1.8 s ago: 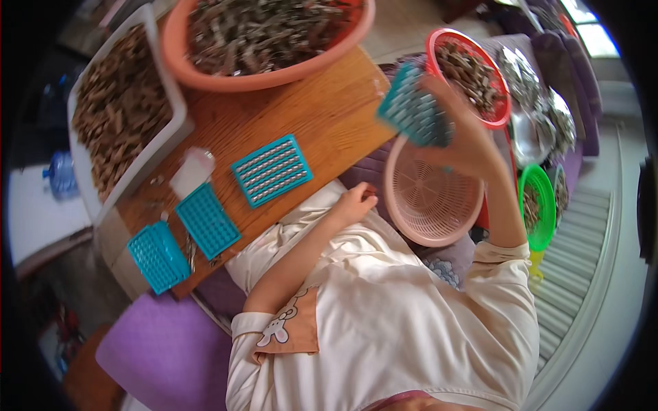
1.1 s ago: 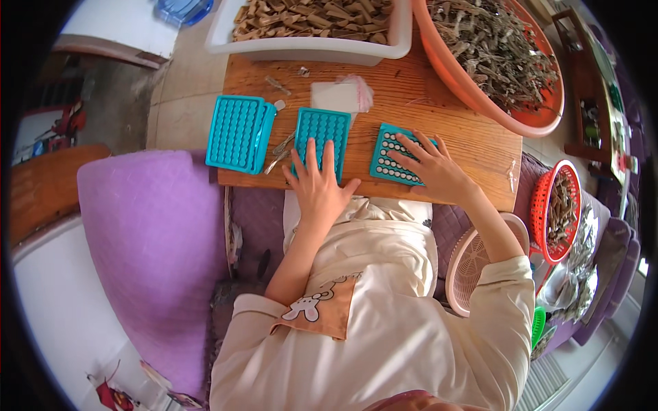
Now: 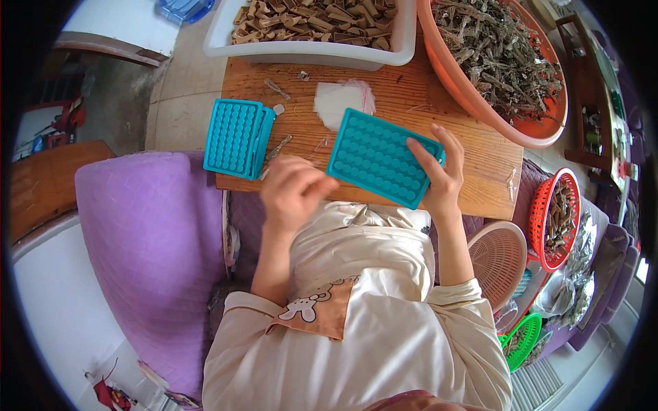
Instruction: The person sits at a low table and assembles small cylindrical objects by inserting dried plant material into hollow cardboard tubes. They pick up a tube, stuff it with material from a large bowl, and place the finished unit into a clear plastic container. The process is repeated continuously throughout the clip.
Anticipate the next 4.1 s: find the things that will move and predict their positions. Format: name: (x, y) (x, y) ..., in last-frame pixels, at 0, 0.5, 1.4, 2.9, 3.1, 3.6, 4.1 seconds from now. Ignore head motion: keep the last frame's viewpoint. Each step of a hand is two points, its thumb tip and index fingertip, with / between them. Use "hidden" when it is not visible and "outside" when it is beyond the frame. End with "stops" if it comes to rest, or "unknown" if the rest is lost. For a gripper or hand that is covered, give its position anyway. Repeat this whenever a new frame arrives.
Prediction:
teal plastic battery tray: (383, 157) (454, 158) (412, 163) (391, 216) (392, 214) stops
left hand: (325, 174)/(318, 173) (152, 74)/(144, 71) (387, 177)/(373, 150) (372, 222)/(355, 200) (372, 220)/(355, 198) (373, 216)/(355, 190) (370, 213)/(354, 196)
right hand: (413, 164)/(413, 141) (465, 186)/(477, 164) (424, 189)/(449, 169) (403, 227)/(422, 208) (401, 224)/(421, 206) (398, 217)/(418, 197) (397, 222)/(422, 203)

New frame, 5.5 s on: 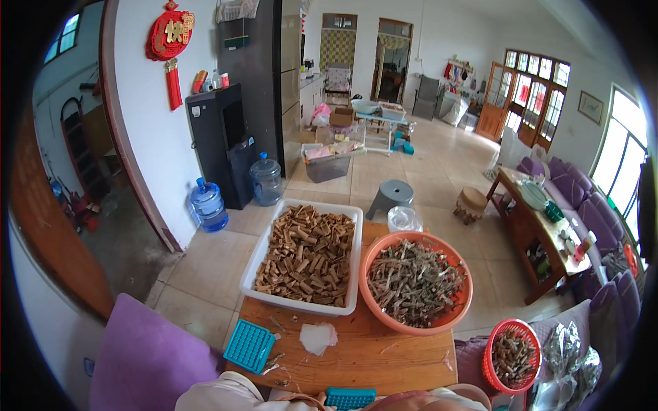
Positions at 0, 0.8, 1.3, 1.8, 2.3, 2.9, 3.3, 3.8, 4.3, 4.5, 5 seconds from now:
teal plastic battery tray: hidden hidden hidden hidden (358, 365) (351, 363) (353, 365) (329, 343) (247, 342) stops
teal plastic battery tray: (351, 399) (353, 403) (354, 401) (352, 399) (357, 379) (349, 377) (350, 371) (351, 364) stops
left hand: (339, 392)/(327, 382) outside/(323, 403) outside/(324, 400) (335, 405)/(324, 390) (333, 364)/(333, 357) (329, 359)/(333, 353) (349, 383)/(362, 352) (328, 365)/(317, 336) (262, 351)/(240, 331) (264, 354)/(244, 331) (265, 346)/(247, 323)

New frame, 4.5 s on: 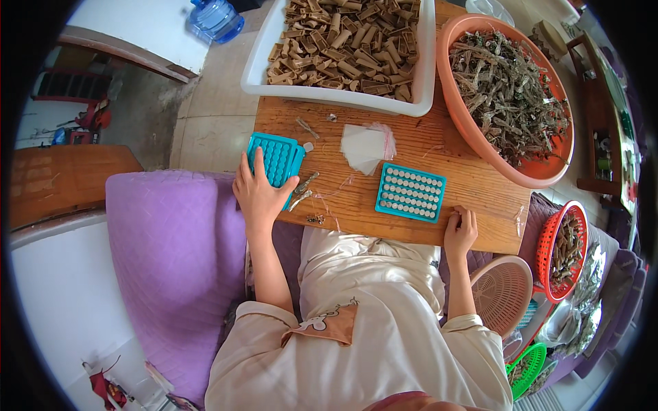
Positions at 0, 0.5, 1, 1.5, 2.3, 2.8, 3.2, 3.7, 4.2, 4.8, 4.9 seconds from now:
teal plastic battery tray: (271, 164) (274, 158) (254, 157) (269, 176) stops
brown half-cylinder casing: hidden hidden hidden hidden hidden hidden (453, 161) (406, 249) (398, 245) (375, 218) (377, 222)
thin wire light bundle with circuit board: hidden hidden hidden hidden hidden hidden hidden hidden (608, 112) (379, 223) (382, 228)
left hand: (292, 177)/(260, 150) (293, 165)/(264, 136) (270, 165)/(233, 144) (287, 181)/(251, 154) (395, 39)/(404, 27) (397, 56)/(385, 43) (450, 159)/(451, 153) (408, 248)/(409, 238) (402, 238)/(410, 230) (371, 237)/(364, 192) (373, 243)/(368, 198)
right hand: (459, 214)/(458, 208) (458, 213)/(457, 209) (457, 213)/(456, 208) (457, 212)/(456, 208) (455, 213)/(455, 207) (479, 194)/(480, 191) (574, 93)/(570, 87) (536, 124)/(548, 134) (617, 115)/(615, 102) (388, 226)/(395, 218) (386, 231)/(395, 228)

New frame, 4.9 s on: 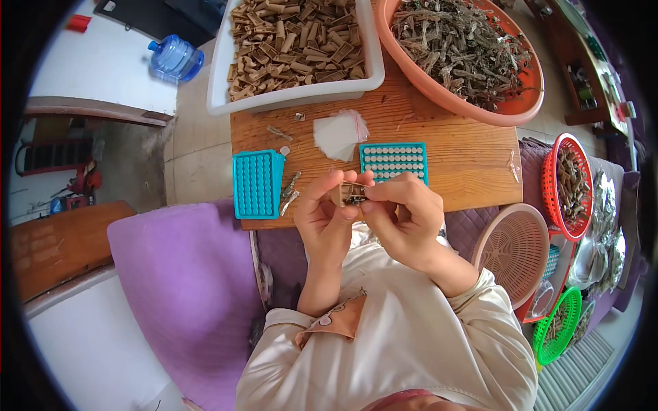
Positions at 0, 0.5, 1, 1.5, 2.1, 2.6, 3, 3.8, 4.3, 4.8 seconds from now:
brown half-cylinder casing: (352, 193) (343, 186) (361, 188) (362, 184) (356, 178) (371, 186) (375, 193) (383, 196) stops
thin wire light bundle with circuit board: (359, 198) (340, 189) (359, 186) (360, 183) (355, 177) (372, 187) (374, 190) (383, 190) stops
left hand: (354, 215)/(336, 173) (344, 204)/(337, 159) (362, 193)/(362, 162) (359, 183)/(362, 160) (343, 175)/(343, 153) (376, 192)/(369, 169) (376, 192)/(375, 172) (384, 197)/(384, 177) stops
right hand: (366, 201)/(371, 194) (365, 207)/(356, 193) (380, 192)/(380, 187) (389, 193)/(387, 182) (386, 191)/(380, 165) (376, 192)/(383, 176) (406, 173)/(406, 160) (397, 189)/(399, 182) (427, 156)/(424, 143) (412, 178)/(414, 167)

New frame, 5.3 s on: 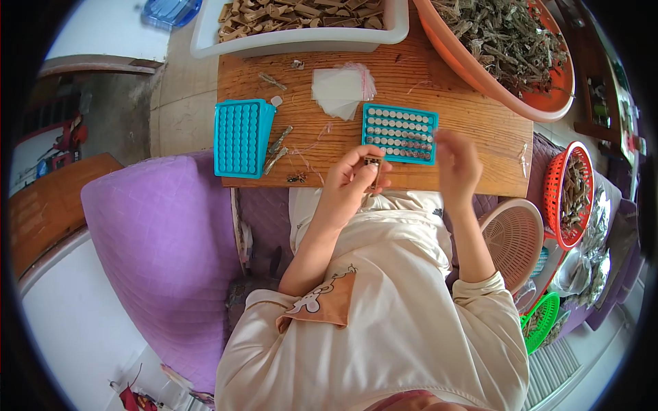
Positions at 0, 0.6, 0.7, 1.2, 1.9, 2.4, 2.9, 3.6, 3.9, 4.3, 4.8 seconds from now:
brown half-cylinder casing: (371, 173) (373, 167) (377, 169) (386, 168) (396, 185) (355, 177) (339, 167) (320, 137) (327, 140) (345, 147) (361, 156)
thin wire light bundle with circuit board: (371, 164) (373, 160) (377, 161) hidden hidden (356, 174) (338, 163) (316, 134) (317, 110) (337, 113) (357, 115)
brown half-cylinder cover: hidden hidden hidden hidden hidden hidden outside (353, 108) (352, 136) (357, 147) (375, 156)
left hand: (372, 165)/(381, 154) (376, 162)/(382, 148) (381, 165)/(386, 149) (385, 175)/(391, 156) (398, 193)/(405, 176) (356, 165)/(366, 153) (337, 159)/(342, 142) (309, 145)/(304, 113) (335, 155)/(321, 116) (357, 163)/(342, 125) (368, 178)/(356, 133)
right hand: (436, 144)/(439, 133) (436, 139)/(438, 130) (429, 147)/(433, 138) (398, 172)/(404, 171) (402, 185)/(395, 151) outside outside (371, 122)/(355, 92) (363, 149)/(360, 126) (365, 161)/(368, 143) (380, 169)/(384, 153)

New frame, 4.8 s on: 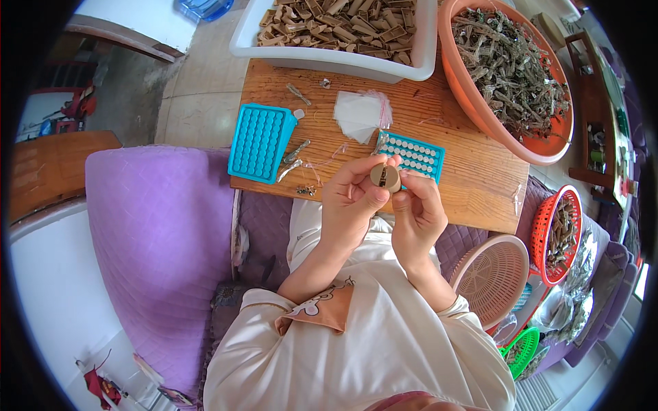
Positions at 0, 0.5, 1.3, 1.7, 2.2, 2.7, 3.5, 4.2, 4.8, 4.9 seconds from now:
brown half-cylinder casing: (379, 177) (379, 178) (382, 183) (377, 192) (395, 180) (399, 186) (391, 182) (362, 169) (376, 177) (372, 177)
thin wire light bundle with circuit board: (381, 140) (374, 142) (379, 151) (371, 161) hidden hidden hidden hidden hidden hidden
brown half-cylinder cover: (392, 179) (390, 179) (393, 185) (382, 189) (400, 180) (404, 187) (396, 182) (366, 167) (381, 176) (376, 177)
left hand: (385, 196)/(379, 156) (382, 197)/(380, 159) (388, 205)/(383, 161) (382, 208)/(391, 179) (386, 179)/(407, 169) (396, 184)/(413, 176) (386, 178)/(402, 170) (351, 160)/(370, 151) (363, 162)/(385, 156) (361, 160)/(387, 160)
right hand: (393, 191)/(399, 178) (389, 191)/(396, 178) (391, 195)/(399, 182) (367, 208)/(374, 187) (390, 200)/(382, 196) (400, 203)/(390, 205) (393, 202)/(383, 193) (433, 179)/(435, 169) (443, 166)/(444, 159) (444, 156)/(445, 148)

